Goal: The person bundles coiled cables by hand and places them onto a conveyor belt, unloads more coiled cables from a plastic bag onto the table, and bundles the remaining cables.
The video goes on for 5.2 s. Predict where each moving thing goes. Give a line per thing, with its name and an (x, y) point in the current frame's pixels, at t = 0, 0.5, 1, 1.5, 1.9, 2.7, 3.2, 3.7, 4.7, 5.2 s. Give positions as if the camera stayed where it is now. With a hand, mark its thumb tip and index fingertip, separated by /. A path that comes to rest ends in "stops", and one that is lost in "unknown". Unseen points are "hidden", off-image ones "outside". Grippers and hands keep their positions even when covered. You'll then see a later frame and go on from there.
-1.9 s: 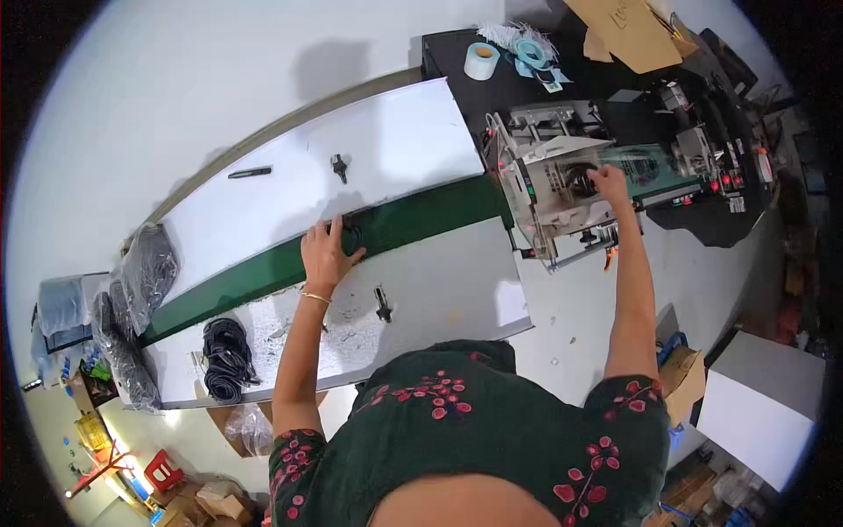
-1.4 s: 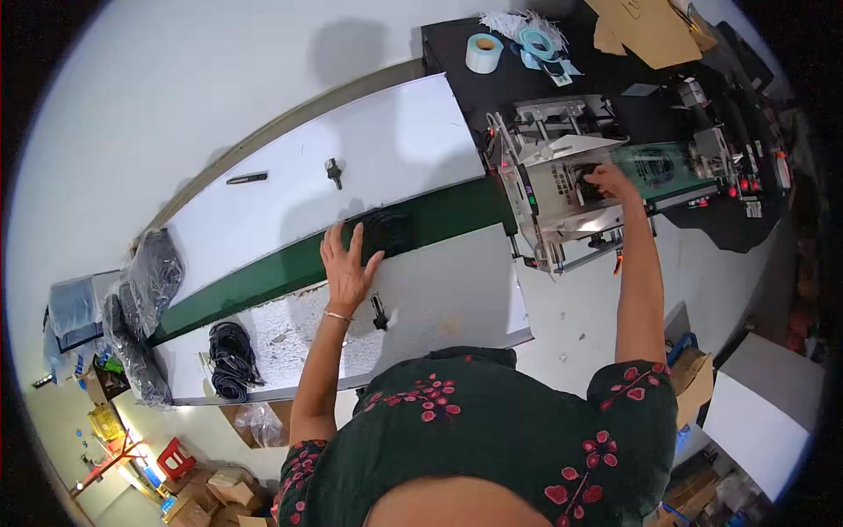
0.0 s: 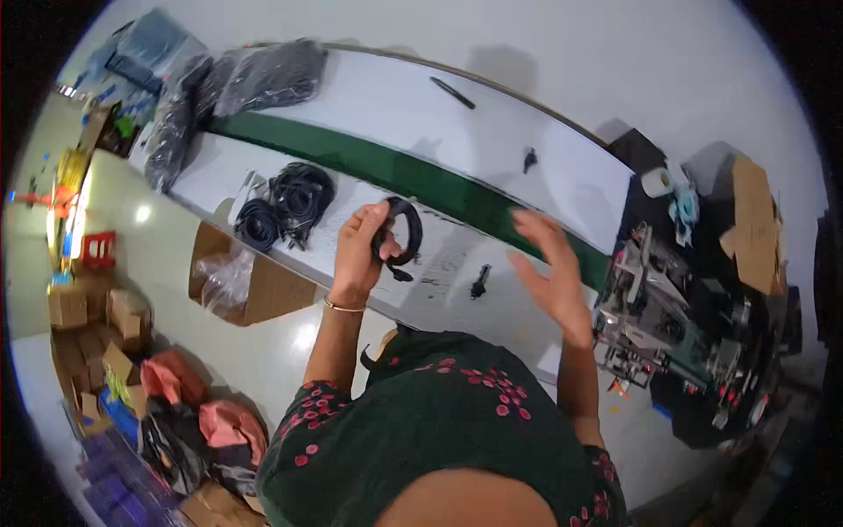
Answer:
coiled black cable: (398, 233) (485, 264) (532, 255) (510, 251) (512, 264) (500, 210) (648, 304) stops
coiled black cable: hidden hidden hidden hidden hidden hidden hidden (290, 203) (477, 205) (667, 318)
left hand: (372, 205)/(377, 211) (479, 258)/(486, 254) (485, 236)/(485, 241) (475, 228)/(476, 227) (505, 272)/(505, 234) (494, 218)/(498, 193) (371, 203)/(351, 186) (308, 211)/(297, 212) (474, 208)/(484, 191) (449, 202)/(443, 175)
right hand: (517, 260)/(517, 217) (510, 250)/(510, 233) (483, 301)/(493, 290) (490, 296)/(499, 278) (509, 263)/(505, 253) (535, 289)/(530, 285) (527, 301)/(522, 299) (529, 294)/(523, 292) (544, 260)/(535, 253) (545, 291)/(538, 287)

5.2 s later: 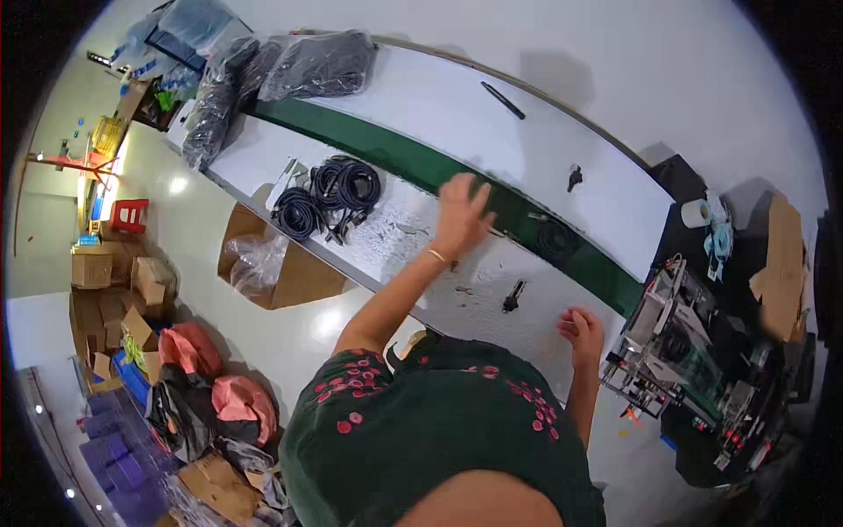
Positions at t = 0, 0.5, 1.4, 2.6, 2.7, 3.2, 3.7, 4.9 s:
coiled black cable: hidden (353, 190) (535, 289) (689, 353) stops
coiled black cable: hidden hidden (370, 193) (389, 191) (389, 190) (493, 249) (623, 319) (649, 303)
left hand: (492, 214)/(489, 185) (363, 196)/(356, 168) (535, 285)/(560, 266) (386, 192)/(365, 170) (385, 193)/(369, 170) (446, 218)/(450, 190) (549, 272)/(565, 254) (545, 239)/(554, 221)
right hand: (575, 313)/(569, 308) (569, 303)/(562, 299) (544, 283)/(539, 278) (568, 308)/(562, 305) (570, 307)/(564, 304) (558, 298)/(559, 288) (559, 293)/(559, 285) (576, 292)/(591, 283)

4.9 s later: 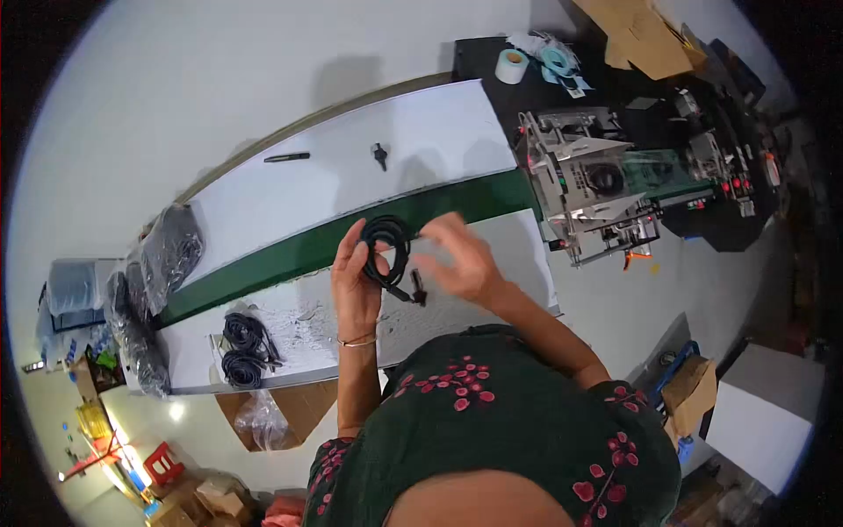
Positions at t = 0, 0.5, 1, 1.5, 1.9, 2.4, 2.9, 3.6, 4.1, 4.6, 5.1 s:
coiled black cable: (386, 250) (365, 275) (343, 233) (328, 290) (328, 290) (328, 290) hidden hidden hidden hidden hidden
coiled black cable: hidden hidden hidden (230, 339) (229, 337) (243, 337) (328, 304) (347, 254) (361, 226) (418, 217) (418, 217)
left hand: (361, 245)/(361, 221) (391, 266)/(373, 230) (382, 231)/(375, 205) (391, 242)/(366, 219) (251, 324)/(235, 326) (245, 324)/(234, 314) (333, 302)/(304, 268) (362, 270)/(331, 249) (392, 232)/(370, 206) (293, 285)/(268, 285) (268, 303)/(257, 295)
right hand: (422, 256)/(424, 238) (411, 264)/(402, 262) (446, 256)/(440, 254) (458, 274)/(456, 274) (446, 273)/(443, 273) (445, 262)/(441, 262) (352, 273)/(346, 269) (390, 257)/(375, 248) (464, 248)/(461, 251) (449, 260)/(447, 260) (406, 252)/(403, 251)

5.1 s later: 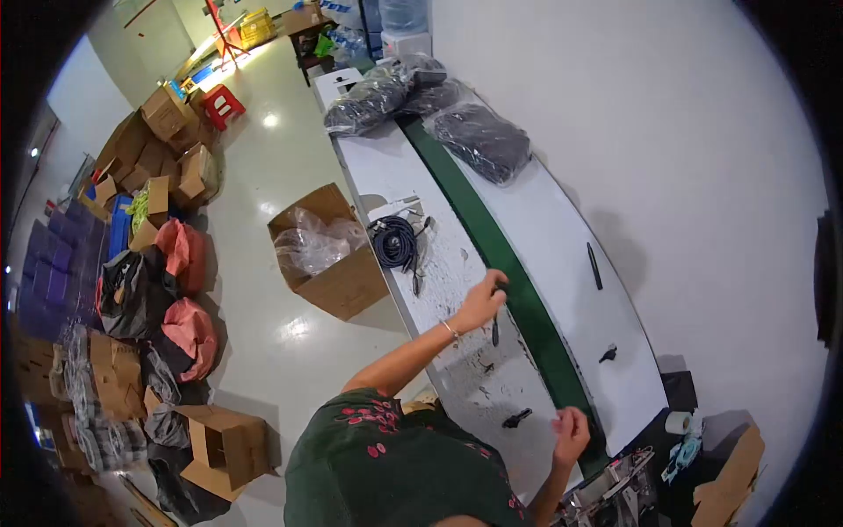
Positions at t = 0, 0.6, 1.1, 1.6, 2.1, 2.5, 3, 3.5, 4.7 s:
coiled black cable: (497, 292) (539, 395) (549, 406) (557, 406) (576, 353) (577, 360) (636, 496) stops
coiled black cable: (393, 241) (393, 241) (393, 241) (393, 241) (393, 241) (393, 241) (393, 241) (400, 240) (542, 375)
left hand: (497, 291)/(503, 277) (554, 369)/(562, 368) (578, 375)/(586, 368) (563, 424)/(588, 397) (554, 352)/(569, 340) (561, 385)/(579, 360) (438, 258)/(430, 238) (403, 245)/(397, 233) (535, 370)/(551, 351)
right hand: (567, 415)/(564, 409) (576, 405)/(573, 398) (568, 413)/(552, 402) (543, 413)/(540, 406) (559, 430)/(544, 424) (553, 444)/(544, 441) (544, 435)/(538, 434) (542, 438)/(537, 436) (552, 403)/(549, 397)

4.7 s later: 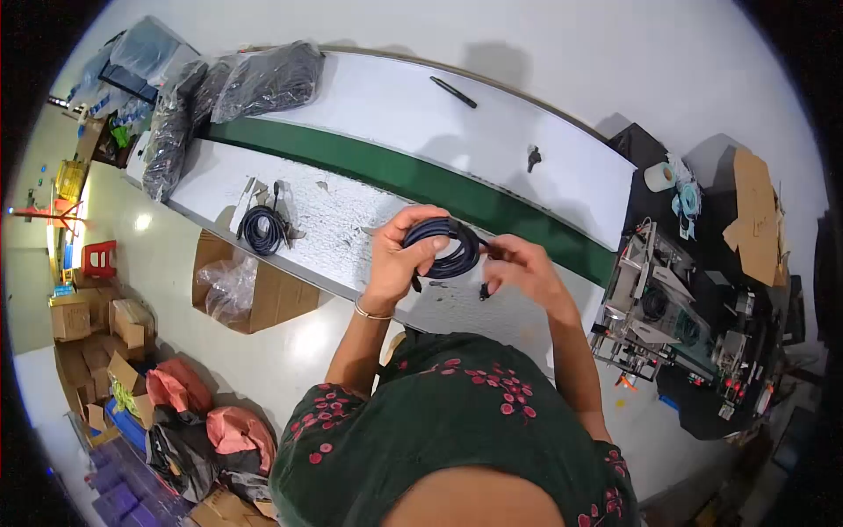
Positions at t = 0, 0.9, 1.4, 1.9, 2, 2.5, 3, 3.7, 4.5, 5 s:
coiled black cable: (443, 248) (472, 237) (478, 194) (530, 227) stops
coiled black cable: (263, 229) (263, 229) (263, 229) (263, 229) (258, 231) (248, 234) (425, 244) (439, 230) (430, 231) (479, 251)
left hand: (439, 245)/(439, 213) (488, 259)/(488, 219) (493, 220)/(491, 186) (328, 204)/(305, 187) (292, 215)/(267, 204) (226, 237)/(218, 228) (400, 230)/(414, 197) (438, 218)/(444, 186) (412, 208)/(436, 179) (457, 232)/(444, 193)
right hand: (491, 259)/(484, 255) (483, 261)/(470, 261) (519, 277)/(509, 280) (524, 278)/(515, 279) (524, 279)/(514, 281) (523, 281)/(515, 283) (476, 206)/(471, 178) (471, 262)/(479, 262) (466, 283)/(469, 270) (487, 256)/(488, 247)

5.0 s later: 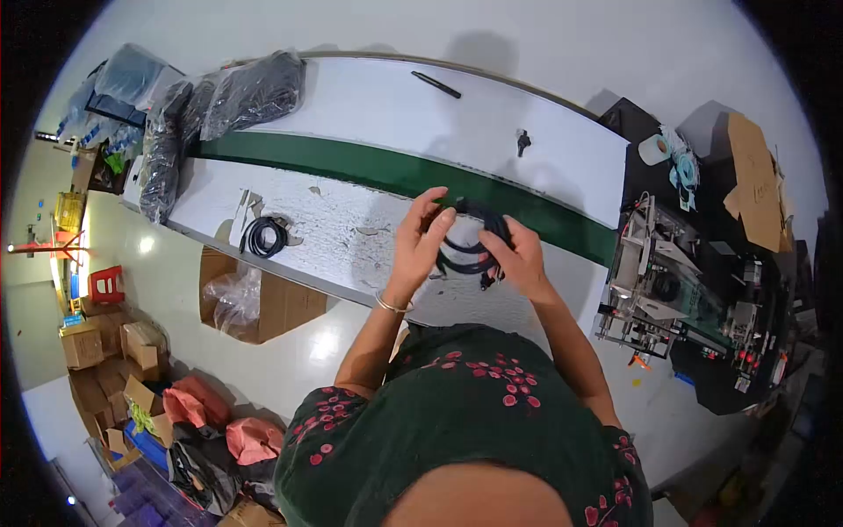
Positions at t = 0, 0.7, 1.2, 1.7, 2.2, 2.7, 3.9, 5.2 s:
coiled black cable: (472, 240) (460, 180) (504, 201) (554, 227) (554, 227) (554, 227) (554, 227) hidden
coiled black cable: (265, 237) (265, 237) (265, 237) (260, 238) (378, 227) (470, 256) (509, 242) (548, 229)
left hand: (448, 223)/(432, 186) (464, 189)/(468, 162) (502, 215)/(501, 185) (284, 220)/(265, 225) (354, 223)/(357, 206) (444, 226)/(448, 231) (500, 249)/(503, 209) (437, 266)/(433, 248)
right hand: (479, 245)/(481, 235) (509, 262)/(512, 245) (519, 285)/(518, 278) (506, 286)/(504, 281) (496, 247)/(494, 218) (483, 241)/(476, 231) (511, 226)/(511, 217) (535, 270)/(532, 263)

